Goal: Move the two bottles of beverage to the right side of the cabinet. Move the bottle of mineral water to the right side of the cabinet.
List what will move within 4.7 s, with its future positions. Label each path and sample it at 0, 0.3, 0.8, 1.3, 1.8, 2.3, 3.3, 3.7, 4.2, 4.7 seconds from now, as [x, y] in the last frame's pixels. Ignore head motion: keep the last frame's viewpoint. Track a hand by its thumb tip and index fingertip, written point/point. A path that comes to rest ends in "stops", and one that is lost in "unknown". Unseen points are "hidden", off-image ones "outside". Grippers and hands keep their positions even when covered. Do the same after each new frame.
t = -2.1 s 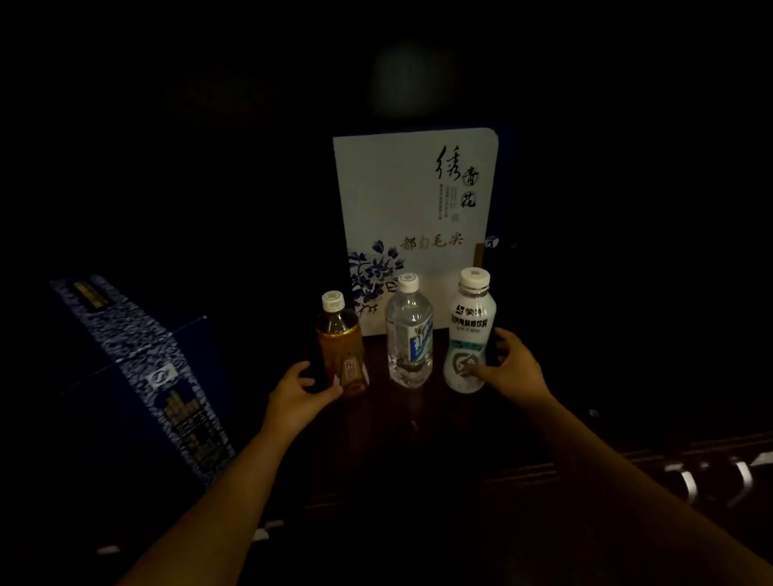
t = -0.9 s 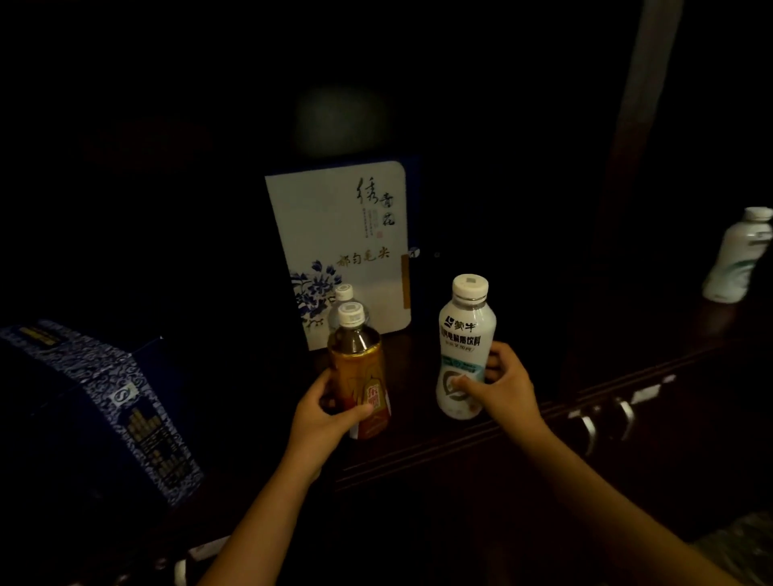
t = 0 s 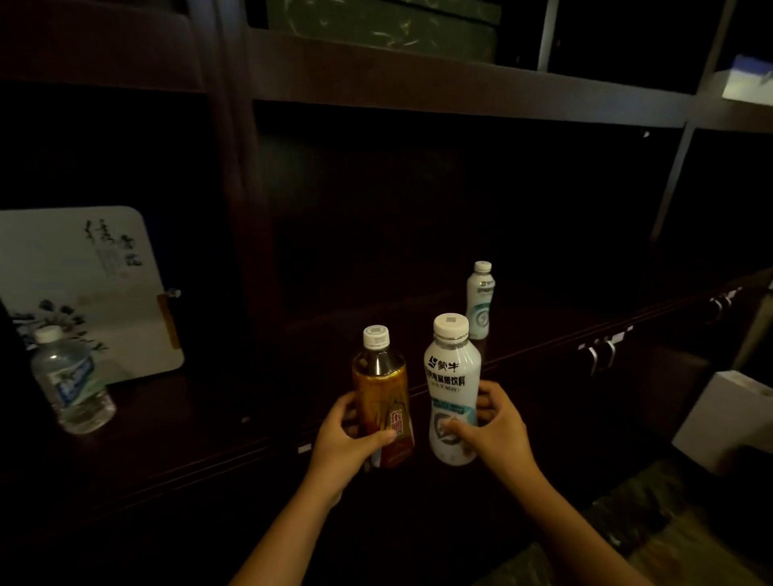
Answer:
amber tea bottle: [383, 401] [394, 358] [415, 327] stops
white drink bottle with teal label: [453, 390] [463, 353] [467, 316] [454, 310] stops
left hand: [394, 426]/[362, 387] [407, 382]/[378, 351] [427, 344]/[401, 325] [429, 343]/[406, 324] [424, 340]/[402, 324] [429, 348]/[393, 331] [191, 493]/[182, 467] [83, 471]/[64, 449] [40, 397]/outside [68, 366]/[57, 341]
right hand: [441, 424]/[461, 386] [453, 382]/[469, 353] [462, 335]/[469, 318] [451, 330]/[455, 314] [450, 330]/[452, 310] [455, 341]/[464, 321] [246, 475]/[243, 445] [149, 455]/[156, 419] [85, 394]/[113, 354] [69, 411]/[84, 379]

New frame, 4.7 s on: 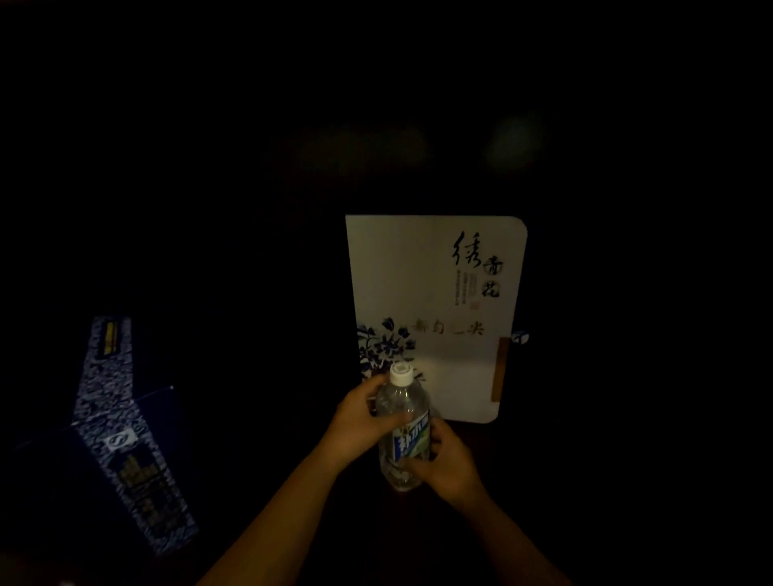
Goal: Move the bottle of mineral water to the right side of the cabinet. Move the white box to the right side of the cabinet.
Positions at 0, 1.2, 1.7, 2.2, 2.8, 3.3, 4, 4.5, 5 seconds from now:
clear water bottle with blue label: [403, 426] outside hidden outside outside outside outside stops
left hand: [412, 419]/[401, 377] outside unknown
right hand: [399, 467]/[411, 424] outside unknown

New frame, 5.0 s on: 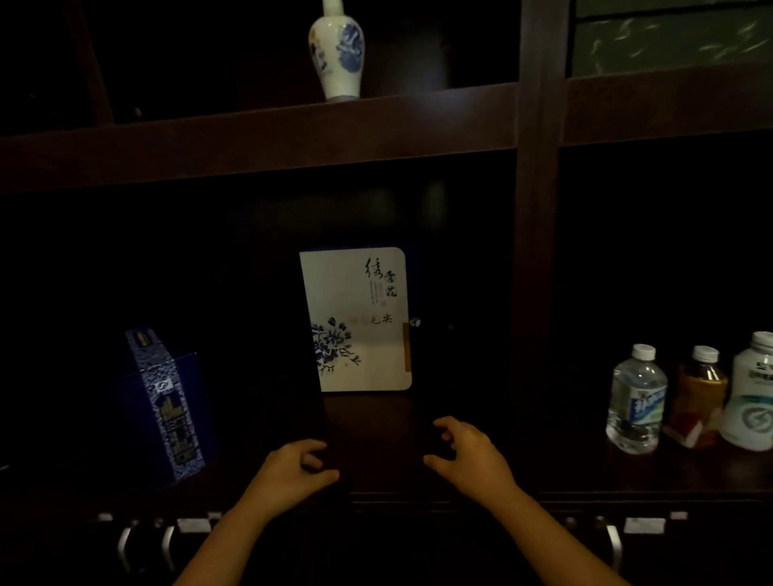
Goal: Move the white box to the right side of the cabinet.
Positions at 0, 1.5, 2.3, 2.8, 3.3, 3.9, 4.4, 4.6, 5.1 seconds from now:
white tea box with blue flowers: [361, 319] [361, 312] [358, 323] [350, 342] [342, 349] [344, 350] [345, 352] [345, 352] [351, 349]
left hand: [339, 471]/[327, 440] [335, 310]/[312, 290] [317, 321]/[303, 301] [300, 337]/[288, 310] [288, 344]/[275, 315] [286, 345]/[276, 316] [286, 348]/[274, 322] [285, 348]/[274, 322] [212, 331]/[201, 295]
right hand: [420, 453]/[433, 414] [401, 310]/[429, 289] [408, 318]/[440, 300] [405, 334]/[436, 313] [400, 343]/[434, 321] [400, 343]/[432, 322] [397, 344]/[430, 323] [398, 344]/[431, 322] [326, 343]/[369, 313]

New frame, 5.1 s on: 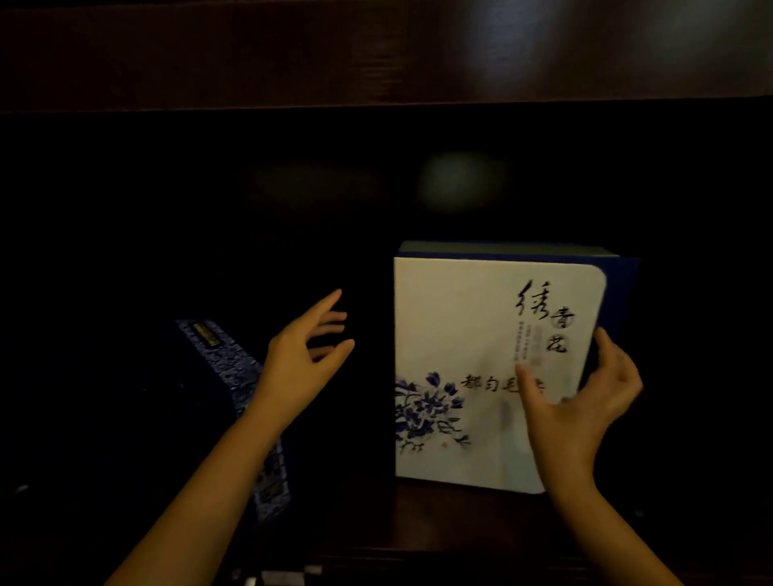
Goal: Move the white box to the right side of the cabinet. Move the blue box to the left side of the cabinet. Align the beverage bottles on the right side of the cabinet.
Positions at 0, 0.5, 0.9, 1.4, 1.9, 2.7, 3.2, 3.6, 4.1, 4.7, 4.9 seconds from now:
dark blue patterned box: [223, 411] [243, 416] [255, 418] [266, 407] [281, 406] [308, 410] [312, 413] [308, 407] [298, 387] [298, 387] hidden
left hand: [341, 340]/[331, 289] [188, 416]/[225, 350] [221, 421]/[238, 350] [290, 387]/[278, 328] [179, 369]/[131, 319] [176, 387]/[131, 339] [171, 392]/[131, 345] [179, 398]/[129, 345] [298, 436]/[288, 367] outside outside
right hand: [507, 367]/[586, 332] [189, 446]/[252, 364] [214, 429]/[250, 364] [309, 399]/[322, 339] [306, 392]/[329, 339] [340, 386]/[363, 341] [342, 388]/[367, 346] [340, 391]/[367, 345] [391, 428]/[414, 380] outside outside

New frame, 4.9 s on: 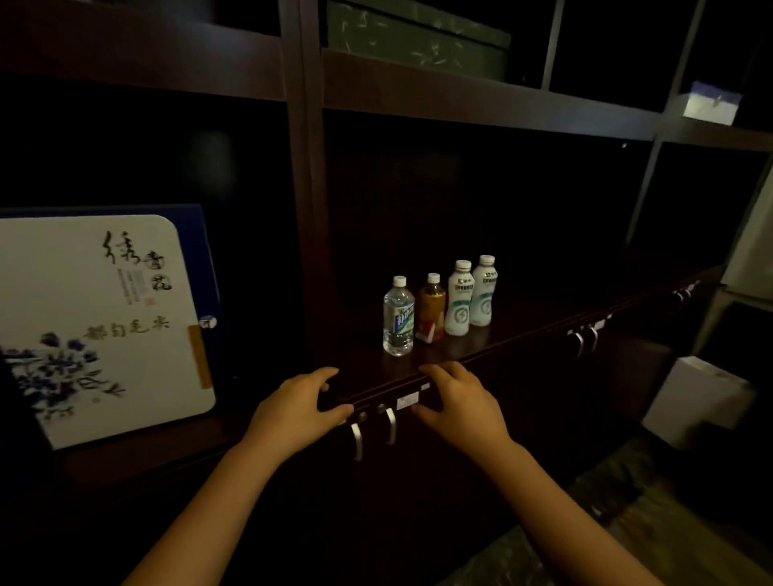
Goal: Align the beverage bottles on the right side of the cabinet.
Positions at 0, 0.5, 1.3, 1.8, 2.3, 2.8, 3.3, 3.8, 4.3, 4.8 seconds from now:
left hand: [354, 402]/[337, 358] [408, 326]/[397, 302] [402, 290]/[395, 281] [405, 287]/[400, 277] [409, 287]/[404, 277] [410, 286]/[402, 276] [414, 291]/[403, 276] [409, 284]/[403, 275] stops
right hand: [411, 401]/[421, 357] [461, 335]/[460, 317] [431, 280]/[420, 270] [427, 285]/[423, 280] [427, 285]/[423, 281] [430, 285]/[423, 276] [458, 261]/[454, 250] [459, 269]/[455, 262] [454, 273]/[446, 260] [486, 265]/[483, 258]

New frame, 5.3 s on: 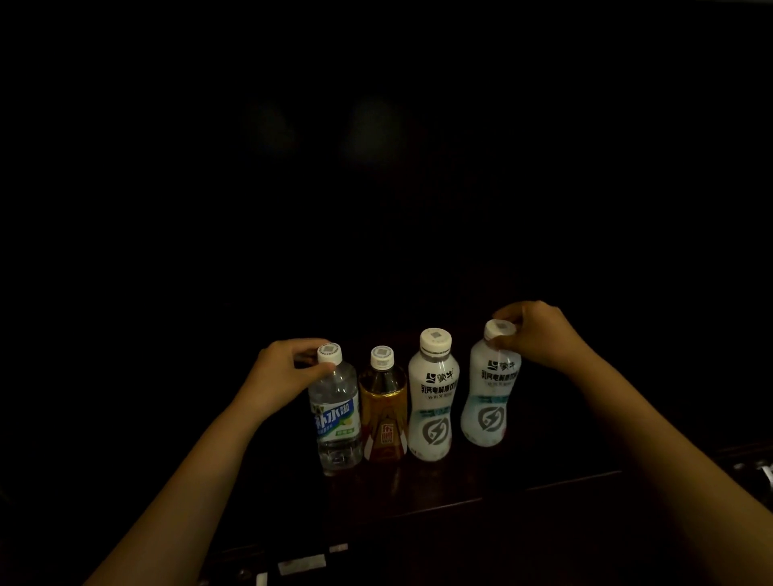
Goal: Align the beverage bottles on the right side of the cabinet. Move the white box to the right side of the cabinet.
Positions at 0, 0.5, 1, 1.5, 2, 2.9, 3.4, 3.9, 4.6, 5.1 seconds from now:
left hand: [331, 367]/[333, 342] [331, 366]/[333, 340] [331, 366]/[331, 340] [333, 368]/[323, 335] [219, 417]/[215, 356] outside outside outside outside outside
right hand: [486, 341]/[490, 325] [472, 349]/[480, 325] [474, 348]/[479, 326] [475, 346]/[484, 308] [308, 376]/[304, 326] outside outside outside outside outside

